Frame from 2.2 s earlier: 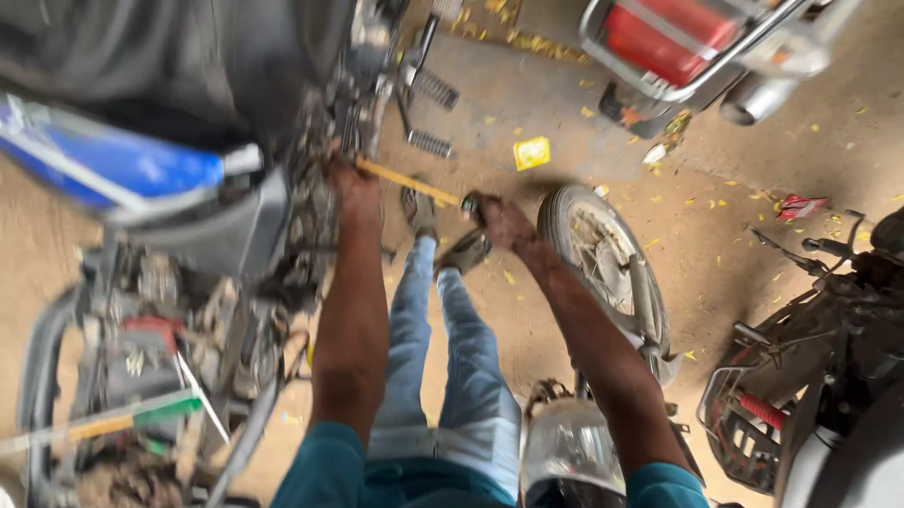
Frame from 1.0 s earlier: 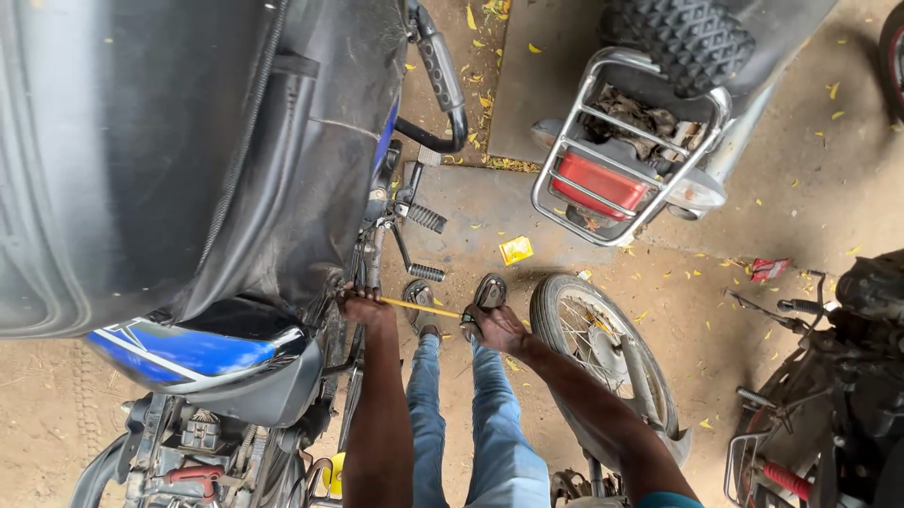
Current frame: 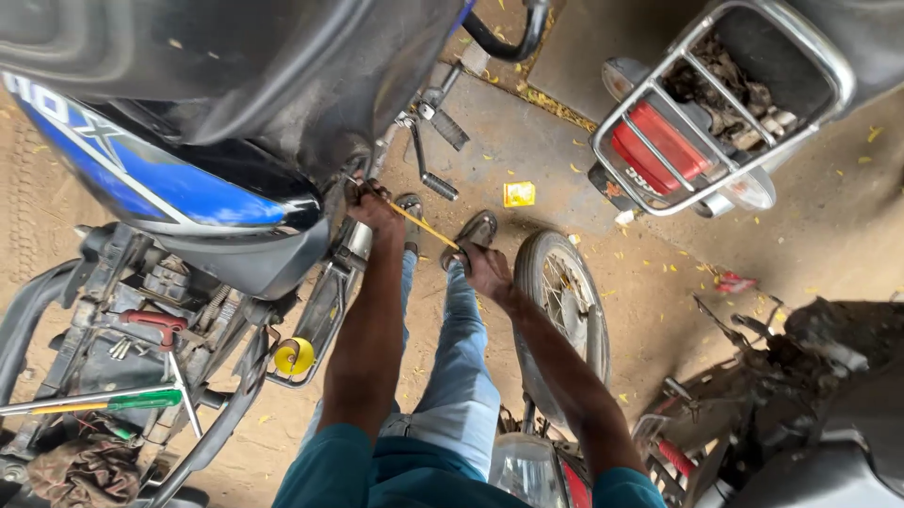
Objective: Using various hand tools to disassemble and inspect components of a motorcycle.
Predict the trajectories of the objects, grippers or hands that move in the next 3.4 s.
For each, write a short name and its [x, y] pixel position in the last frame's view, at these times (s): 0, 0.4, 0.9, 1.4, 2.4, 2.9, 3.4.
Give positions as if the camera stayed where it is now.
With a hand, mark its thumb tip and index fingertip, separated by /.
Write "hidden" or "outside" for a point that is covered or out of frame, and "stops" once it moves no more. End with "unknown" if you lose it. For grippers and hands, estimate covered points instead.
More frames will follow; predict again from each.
left hand: [355, 180]/[358, 170] [347, 183]/[358, 168] [338, 205]/[339, 197] [331, 234]/[329, 210] [295, 220]/[299, 214] [327, 303]/[327, 274] outside
right hand: [457, 257]/[453, 244] [457, 255]/[455, 244] [454, 262]/[458, 255] [462, 272]/[459, 265] [450, 262]/[444, 243] [456, 257]/[447, 240] [463, 254]/[453, 236]

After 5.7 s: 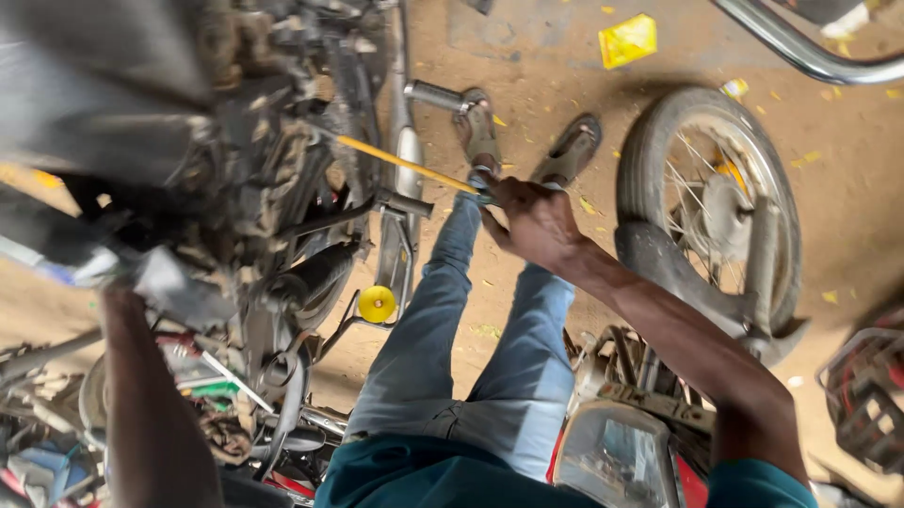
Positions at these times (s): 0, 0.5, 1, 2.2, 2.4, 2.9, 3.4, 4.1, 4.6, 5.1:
long screwdriver with yellow shaft and green handle: [417, 168] [426, 173] [422, 178] [453, 165] [457, 163] [490, 180] [482, 185] [490, 184] [488, 184] [490, 177]
blue and black motorcycle side panel: [78, 254] [80, 236] [88, 248] [189, 276] stops
left hand: outside outside/[11, 296] [86, 177]/[107, 157] [228, 366]/[219, 344] [431, 303]/[430, 288] [408, 145]/[416, 140] [375, 144]/[391, 123] [383, 142]/[393, 130] [391, 139]/[406, 121] [384, 143]/[405, 119]
right hand: [499, 212]/[486, 187] [489, 216]/[474, 200] [487, 224]/[477, 200] [516, 196]/[524, 177] [519, 185]/[521, 178] [525, 196]/[525, 188] [517, 200]/[520, 189] [514, 193]/[514, 186] [508, 193]/[508, 187] [508, 181]/[508, 179]

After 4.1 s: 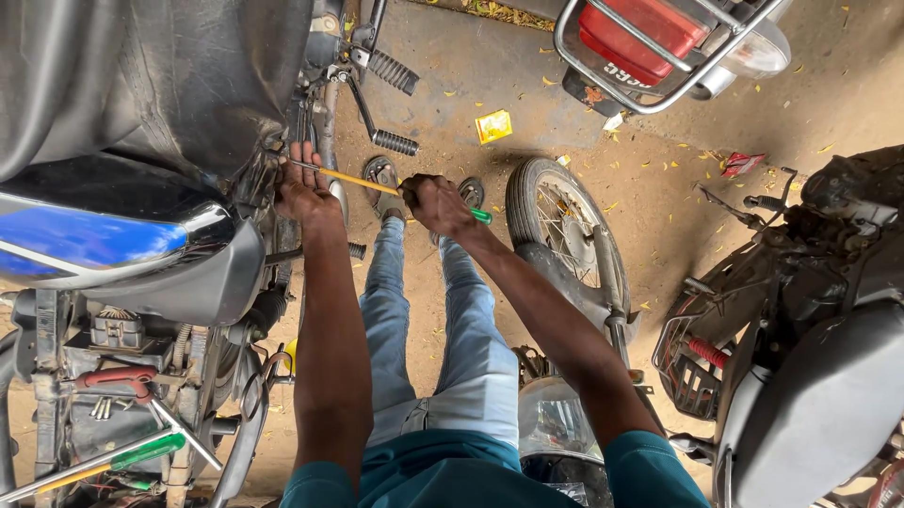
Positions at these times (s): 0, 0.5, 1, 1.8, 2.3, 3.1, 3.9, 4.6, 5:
long screwdriver with yellow shaft and green handle: [384, 189] [383, 188] [383, 183] [383, 186] [384, 179] [388, 175] [409, 182] [416, 182] [417, 181]
left hand: [280, 158]/[288, 151] [284, 163]/[297, 149] [277, 167]/[297, 147] [287, 157]/[293, 148] [285, 157]/[294, 144] [291, 146]/[294, 142] [286, 147]/[287, 145] [285, 145]/[288, 144] [283, 141]/[292, 129]
right hand: [406, 193]/[404, 190] [400, 193]/[400, 190] [400, 183]/[399, 184] [391, 184]/[392, 183] [384, 181]/[387, 182] [390, 178]/[392, 173] [408, 186]/[413, 183] [414, 188]/[422, 185] [415, 186]/[423, 182]

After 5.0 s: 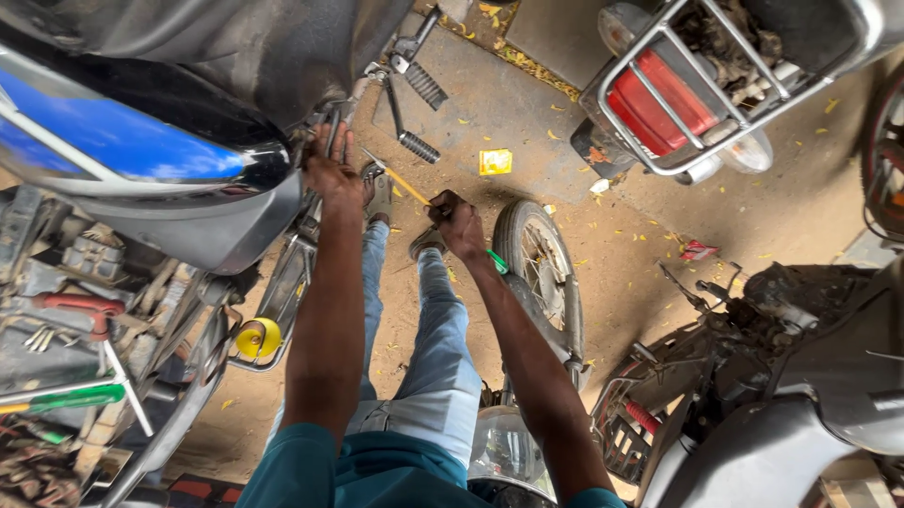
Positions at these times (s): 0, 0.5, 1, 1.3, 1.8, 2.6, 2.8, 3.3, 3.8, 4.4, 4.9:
long screwdriver with yellow shaft and green handle: [429, 205] [435, 205] [448, 208] [468, 213] [458, 199] [465, 201] [466, 201] [465, 203] [462, 203] [460, 202] [454, 201]
left hand: [308, 134]/[318, 125] [318, 127]/[319, 129] [364, 166]/[367, 163] [377, 244]/[376, 244] [138, 357]/[127, 349] [99, 323]/[86, 319] [91, 309]/[86, 308] [82, 306]/[77, 301] [83, 312]/[84, 296] [84, 311]/[88, 292] [66, 315]/[69, 295]
right hand: [426, 209]/[434, 206] [433, 210]/[440, 208] [452, 215]/[456, 208] [471, 225]/[473, 216] [462, 209]/[468, 207] [463, 208]/[469, 205] [465, 207]/[471, 205] [463, 208]/[468, 206] [458, 207]/[463, 206] stops

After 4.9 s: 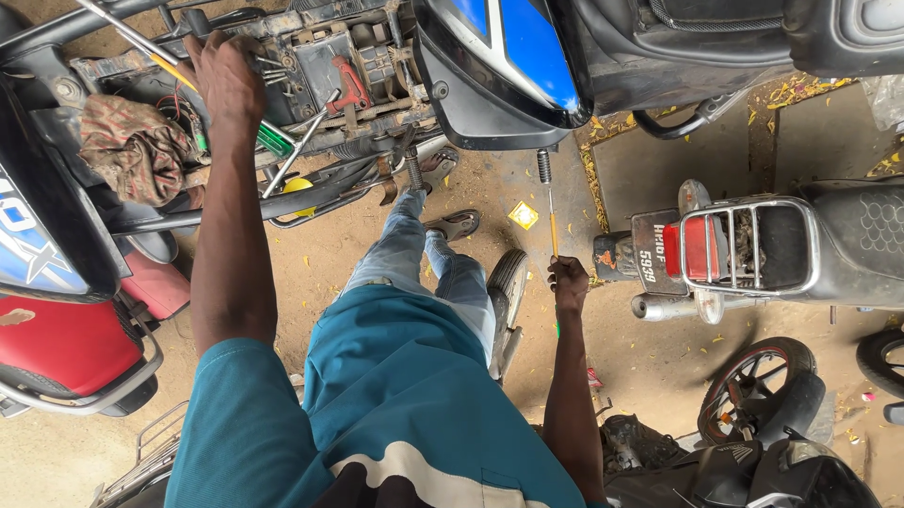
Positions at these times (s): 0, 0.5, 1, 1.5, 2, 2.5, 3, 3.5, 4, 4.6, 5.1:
long screwdriver with yellow shaft and green handle: [555, 257] [557, 257] [555, 258] [553, 259] [550, 258] [543, 249] [540, 234] [545, 234] [550, 233] [537, 268] [528, 263]
left hand: [239, 59]/[257, 47] [242, 68]/[248, 58] [240, 67]/[255, 56] [244, 65]/[260, 54] [234, 59]/[251, 46] [309, 97]/[304, 73] [477, 183]/[484, 160] [490, 100]/[477, 88] [494, 90]/[507, 88] [495, 111]/[501, 114] [486, 139]/[496, 118]
right hand: [553, 258]/[554, 260] [554, 258]/[555, 259] [552, 258]/[553, 260] [550, 258]/[550, 261] [547, 258]/[548, 259] [540, 254]/[541, 255] [538, 239]/[537, 238] [548, 241]/[547, 237] [552, 232]/[553, 230] [541, 274]/[541, 266] [526, 269]/[527, 265]

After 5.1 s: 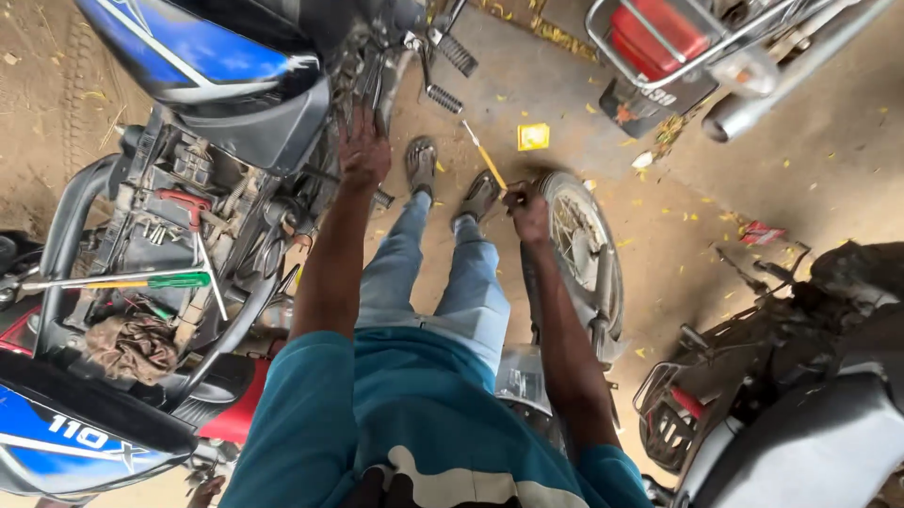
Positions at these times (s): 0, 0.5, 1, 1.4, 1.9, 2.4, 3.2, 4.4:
long screwdriver with yellow shaft and green handle: [504, 188] [489, 174] [422, 126] [385, 112] [374, 110] [372, 120] [405, 166] [412, 184]
left hand: [378, 131]/[371, 109] [375, 155]/[362, 145] [301, 148]/[305, 138] [312, 150]/[323, 144] [313, 150]/[323, 143] [310, 151]/[320, 149] [236, 129]/[254, 145] [191, 107]/[223, 128]
right hand: [506, 195]/[507, 190] [487, 179]/[489, 180] [404, 125]/[403, 127] [368, 110]/[368, 103] [355, 102]/[357, 104] [354, 116]/[357, 111] [397, 164]/[394, 161] [404, 184]/[405, 182]

